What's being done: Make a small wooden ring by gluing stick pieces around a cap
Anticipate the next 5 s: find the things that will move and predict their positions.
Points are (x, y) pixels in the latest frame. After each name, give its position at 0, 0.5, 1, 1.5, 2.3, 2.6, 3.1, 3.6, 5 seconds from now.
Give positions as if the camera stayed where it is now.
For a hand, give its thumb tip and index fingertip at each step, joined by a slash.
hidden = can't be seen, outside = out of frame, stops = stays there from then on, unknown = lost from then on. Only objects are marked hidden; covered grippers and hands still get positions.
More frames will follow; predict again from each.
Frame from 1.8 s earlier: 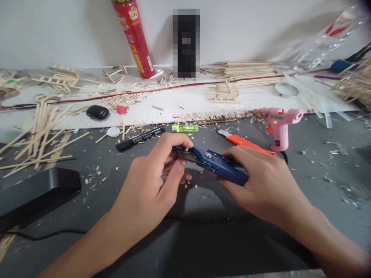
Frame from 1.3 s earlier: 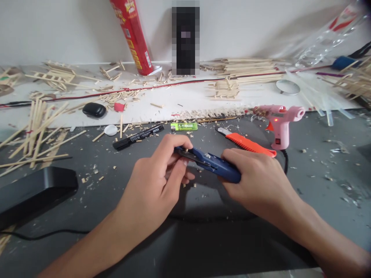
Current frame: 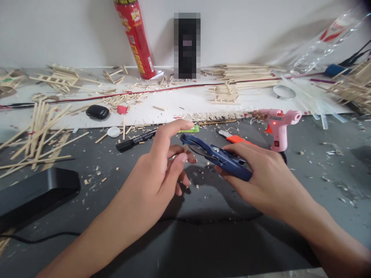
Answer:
blue cutting pliers: (220, 158) (216, 163) (216, 164) (209, 161) (215, 162) (217, 160) (215, 163) (215, 163) (208, 163)
thin wooden stick: hidden (189, 148) hidden hidden hidden (179, 159) (189, 145) (189, 146) (186, 152)
left hand: (183, 158)/(189, 129) (181, 155)/(190, 134) (183, 158)/(196, 153) (180, 156)/(191, 151) (180, 167)/(190, 160) (181, 161)/(191, 154) (184, 156)/(199, 137) (182, 159)/(193, 144) (184, 157)/(184, 155)
right hand: (224, 168)/(219, 158) (226, 171)/(221, 165) (232, 176)/(233, 177) (224, 174)/(234, 178) (228, 168)/(220, 151) (230, 166)/(222, 150) (216, 171)/(218, 170) (220, 172)/(223, 171) (224, 173)/(229, 175)

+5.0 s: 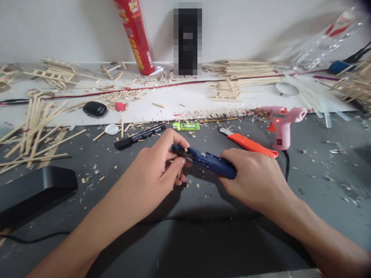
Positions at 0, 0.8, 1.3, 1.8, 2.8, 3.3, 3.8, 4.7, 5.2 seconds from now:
blue cutting pliers: (209, 162) (215, 163) (213, 164) (213, 157) (178, 104) (159, 95) (164, 95) stops
white bottle cap: (112, 129) (112, 129) (112, 129) (112, 129) (112, 129) (112, 129) (128, 135) (188, 157) (193, 172)
left hand: (184, 156)/(184, 154) (181, 155)/(192, 134) (180, 158)/(194, 153) (177, 158)/(187, 156) (127, 83)/(122, 78) (149, 116)/(153, 121) (109, 120)/(122, 121) (186, 158)/(189, 165) (189, 169)/(194, 177)
right hand: (224, 172)/(230, 174) (224, 172)/(224, 168) (227, 176)/(233, 176) (223, 167)/(227, 163) (177, 110)/(196, 119) (159, 103)/(165, 92) (170, 105)/(168, 101) (205, 184)/(203, 162) (196, 177)/(198, 169)

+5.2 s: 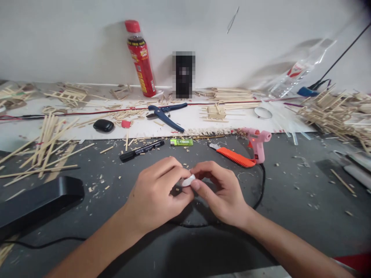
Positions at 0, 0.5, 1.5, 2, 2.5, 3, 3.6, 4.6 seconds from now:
white bottle cap: (188, 181) (193, 182) (190, 179) (193, 187) (194, 173) (191, 177) (187, 181) (183, 177)
left hand: (185, 178)/(188, 184) (196, 186)/(197, 185) (189, 178)/(192, 184) (193, 187)/(194, 192) (194, 175)/(195, 179) (190, 181)/(184, 197) (188, 184)/(182, 201) (183, 172)/(184, 179)
right hand: (190, 184)/(191, 178) (202, 185)/(202, 184) (196, 183)/(199, 183) (198, 191)/(200, 192) (199, 177)/(201, 172) (193, 182)/(196, 185) (190, 181)/(195, 189) unknown

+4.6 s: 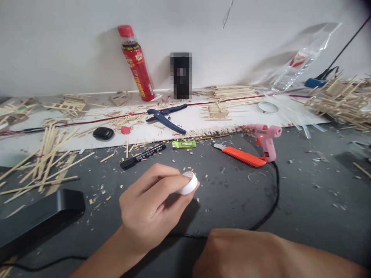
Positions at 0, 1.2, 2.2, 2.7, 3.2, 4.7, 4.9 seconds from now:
white bottle cap: (188, 183) (196, 190) (199, 190) (194, 184) (193, 182) (199, 190) (201, 190)
left hand: (188, 177)/(189, 185) (192, 190)/(200, 196) (196, 189)/(202, 196) (192, 180)/(197, 187) (193, 176)/(194, 181) (200, 183)/(202, 191) (203, 184)/(204, 192)

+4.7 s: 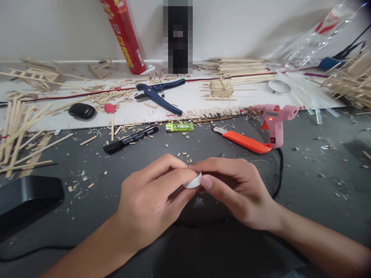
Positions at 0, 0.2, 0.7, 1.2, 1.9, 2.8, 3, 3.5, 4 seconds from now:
white bottle cap: (193, 181) (195, 182) (193, 179) (191, 176) (193, 177) (201, 196) (191, 183) (172, 159) (180, 159)
pink hot glue gun: (275, 121) (275, 121) (275, 121) (275, 121) (275, 121) (275, 121) (275, 121) (275, 121) (284, 114)
left hand: (195, 172)/(197, 182) (198, 174)/(199, 183) (194, 174)/(200, 182) (190, 174)/(196, 183) (189, 174)/(197, 180) (209, 196)/(213, 202) (206, 199)/(210, 208) (178, 149)/(171, 168) (183, 151)/(183, 163)
right hand: (197, 181)/(185, 176) (200, 178)/(184, 178) (201, 176)/(187, 173) (204, 179)/(200, 178) (205, 174)/(209, 181) (208, 202)/(218, 192) (194, 229)/(219, 192) (281, 121)/(302, 138) (265, 121)/(269, 124)

